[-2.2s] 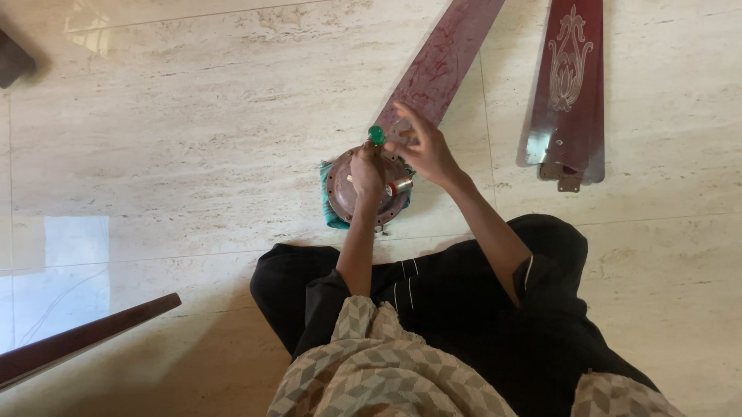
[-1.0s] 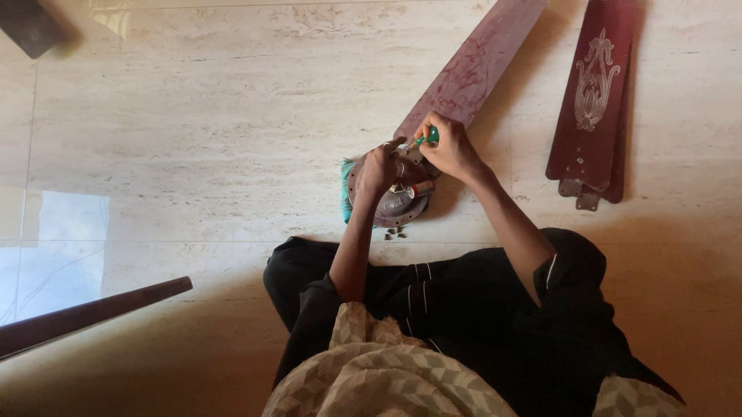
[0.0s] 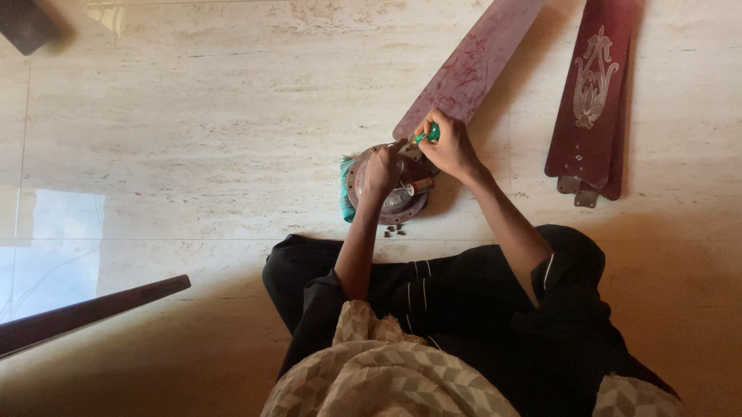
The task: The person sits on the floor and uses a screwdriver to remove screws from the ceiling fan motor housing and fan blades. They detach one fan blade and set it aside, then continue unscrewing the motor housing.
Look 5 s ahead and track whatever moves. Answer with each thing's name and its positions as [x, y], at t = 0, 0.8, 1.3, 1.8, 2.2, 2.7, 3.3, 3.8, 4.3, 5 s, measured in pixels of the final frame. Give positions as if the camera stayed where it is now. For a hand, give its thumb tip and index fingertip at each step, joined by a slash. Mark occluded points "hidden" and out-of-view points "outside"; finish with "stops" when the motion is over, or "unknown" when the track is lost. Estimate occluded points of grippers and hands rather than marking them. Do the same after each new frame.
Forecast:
green-handled screwdriver: [427, 136] [428, 135] [417, 134] [406, 141] [403, 139] [399, 138] [404, 143] [407, 139] [408, 141] [405, 146]
right hand: [424, 137]/[431, 131] [426, 136]/[432, 130] [415, 136]/[422, 132] [400, 144]/[403, 131] [402, 131]/[406, 125] [401, 144]/[391, 133] [409, 136]/[390, 125] [399, 132]/[402, 126] [399, 139]/[400, 133] [411, 142]/[389, 130]

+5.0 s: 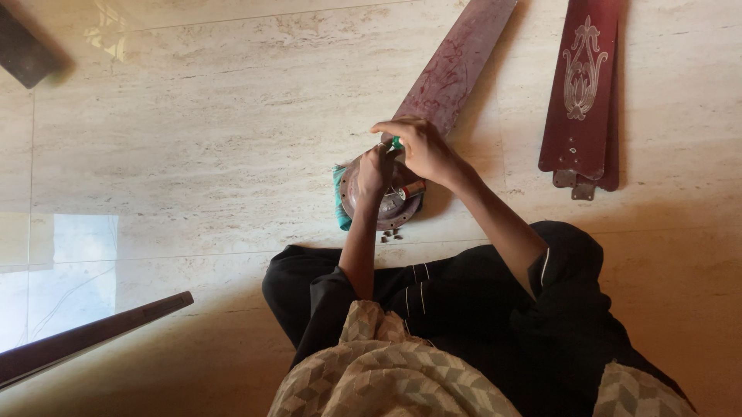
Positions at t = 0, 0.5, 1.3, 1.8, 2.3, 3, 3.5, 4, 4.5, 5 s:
green-handled screwdriver: [395, 142] [391, 140] [393, 142] [394, 143] [397, 138] [390, 142] [398, 141] [395, 148] [394, 165] [384, 156]
left hand: [394, 151]/[393, 149] [392, 150]/[393, 149] [392, 154]/[394, 153] [394, 151]/[394, 149] [391, 152]/[391, 153] [393, 154]/[392, 155] [395, 155]/[392, 154] [395, 154]/[392, 156] [394, 157]/[397, 144] [390, 152]/[381, 126]
right hand: [399, 137]/[377, 128] [391, 132]/[377, 127] [392, 138]/[385, 133] [397, 136]/[378, 131] [392, 137]/[389, 124] [392, 147]/[380, 137] [391, 142]/[389, 140] [396, 138]/[379, 139] [403, 146]/[381, 137] [396, 153]/[398, 154]

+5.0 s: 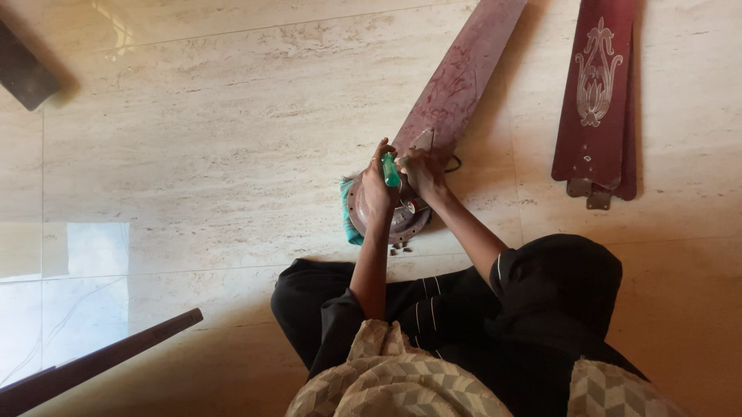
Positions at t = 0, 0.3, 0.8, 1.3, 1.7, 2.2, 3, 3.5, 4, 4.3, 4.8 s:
green-handled screwdriver: [390, 169] [390, 167] [385, 163] [378, 161] [376, 160] [380, 159] [381, 168] stops
maroon fan blade: [463, 75] [463, 75] [463, 75] [450, 89] [460, 83] [648, 80] [617, 95] [609, 100] [614, 95] [608, 95] [610, 99]
left hand: [395, 165]/[386, 140] [391, 165]/[392, 146] [385, 162]/[390, 152] [383, 156]/[385, 156] [381, 158]/[383, 160] [380, 162]/[377, 159] [382, 168]/[379, 166] [381, 169]/[379, 165] [375, 172]/[370, 164] stops
right hand: [403, 164]/[404, 164] [404, 157]/[405, 158] [419, 242]/[427, 233] [446, 159]/[446, 153] [453, 144]/[457, 140] [605, 154]/[604, 145] [577, 146]/[580, 140] [555, 160]/[572, 142] [559, 148]/[584, 137] [600, 168]/[634, 161] [596, 175]/[625, 175]

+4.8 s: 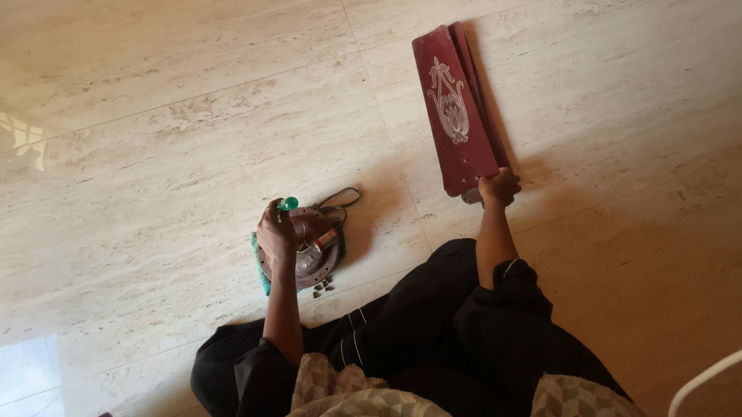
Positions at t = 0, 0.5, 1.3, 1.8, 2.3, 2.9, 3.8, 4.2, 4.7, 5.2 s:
green-handled screwdriver: [286, 205] [288, 214] [288, 291] [272, 284] [261, 274] [296, 257] [298, 254] [297, 251] [306, 264] [312, 272]
maroon fan blade: [453, 112] [440, 116] [405, 144] [392, 151] [387, 149] [385, 147] [422, 141] [507, 185] [454, 262] [456, 274]
round fan motor housing: [299, 248] [299, 248] [299, 248] [299, 248] [295, 233] [306, 229] [316, 223] [318, 215] [327, 211] [327, 211]
left hand: [283, 208]/[280, 199] [277, 212]/[282, 202] [300, 287]/[312, 288] [294, 273]/[281, 271] [286, 263]/[279, 279] [329, 266]/[316, 270] [319, 260]/[308, 269] [318, 256]/[308, 271] [313, 269]/[327, 273] [324, 269]/[337, 268]
right hand: [480, 176]/[501, 171] [467, 172]/[470, 174] [413, 209]/[424, 191] [414, 211]/[403, 200] [410, 209]/[400, 203] [408, 199]/[398, 199] [421, 143]/[420, 146] [410, 164]/[394, 171] [394, 199]/[386, 201] [382, 209]/[377, 206]

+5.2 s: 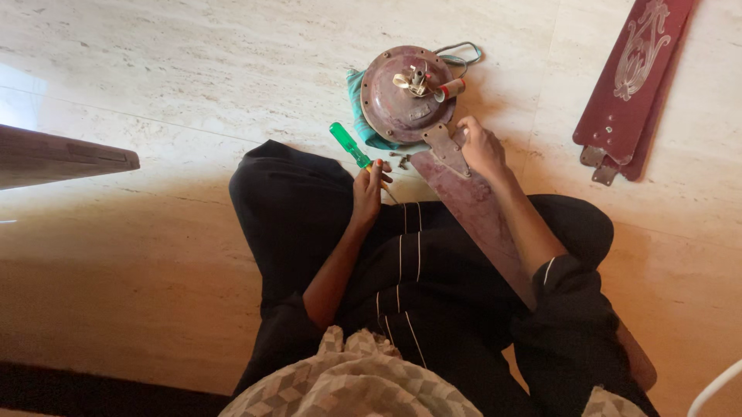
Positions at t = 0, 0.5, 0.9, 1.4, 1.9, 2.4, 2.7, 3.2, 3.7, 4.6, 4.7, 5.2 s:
green-handled screwdriver: [361, 159] [361, 159] [374, 161] [540, 131] [524, 138] [522, 137] [519, 137] [515, 136] [515, 135] [465, 126] stops
maroon fan blade: [510, 243] [508, 247] [537, 257] stops
left hand: [376, 163]/[387, 169] [378, 161]/[386, 162] [396, 172]/[398, 152] [393, 171]/[395, 167] [407, 164]/[404, 158] [429, 145]/[440, 141] [422, 149]/[430, 146] [423, 149]/[437, 145] [422, 148]/[432, 144] stops
right hand: [467, 133]/[463, 127] [468, 127]/[463, 123] [395, 191]/[391, 176] [496, 147]/[506, 140] [489, 154]/[495, 149] [487, 156]/[491, 149] [483, 157]/[488, 150] [481, 154]/[486, 147] [481, 154]/[486, 147] [445, 139]/[453, 128] [446, 137]/[458, 123] [448, 139]/[460, 125]

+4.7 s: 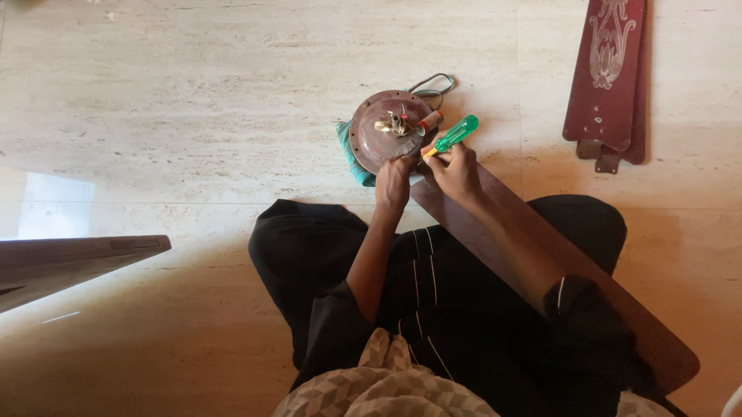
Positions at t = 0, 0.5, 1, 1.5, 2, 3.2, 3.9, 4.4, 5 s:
green-handled screwdriver: [445, 141] [444, 144] [440, 147] [431, 142] [457, 141] [423, 138] [421, 123] [425, 141] [418, 138]
left hand: [410, 166]/[419, 159] [408, 169]/[418, 164] [408, 169]/[418, 163] [410, 170]/[417, 166] [413, 171]/[417, 162] [395, 157]/[405, 140] [428, 134]/[424, 115] [435, 146]/[433, 120] [426, 144]/[422, 138]
right hand: [427, 156]/[434, 141] [429, 157]/[436, 142] [426, 158]/[431, 154] [424, 157]/[423, 144] [437, 155]/[447, 139] [420, 154]/[419, 143] [434, 139]/[419, 110] [428, 131]/[422, 126] [421, 132]/[414, 123]

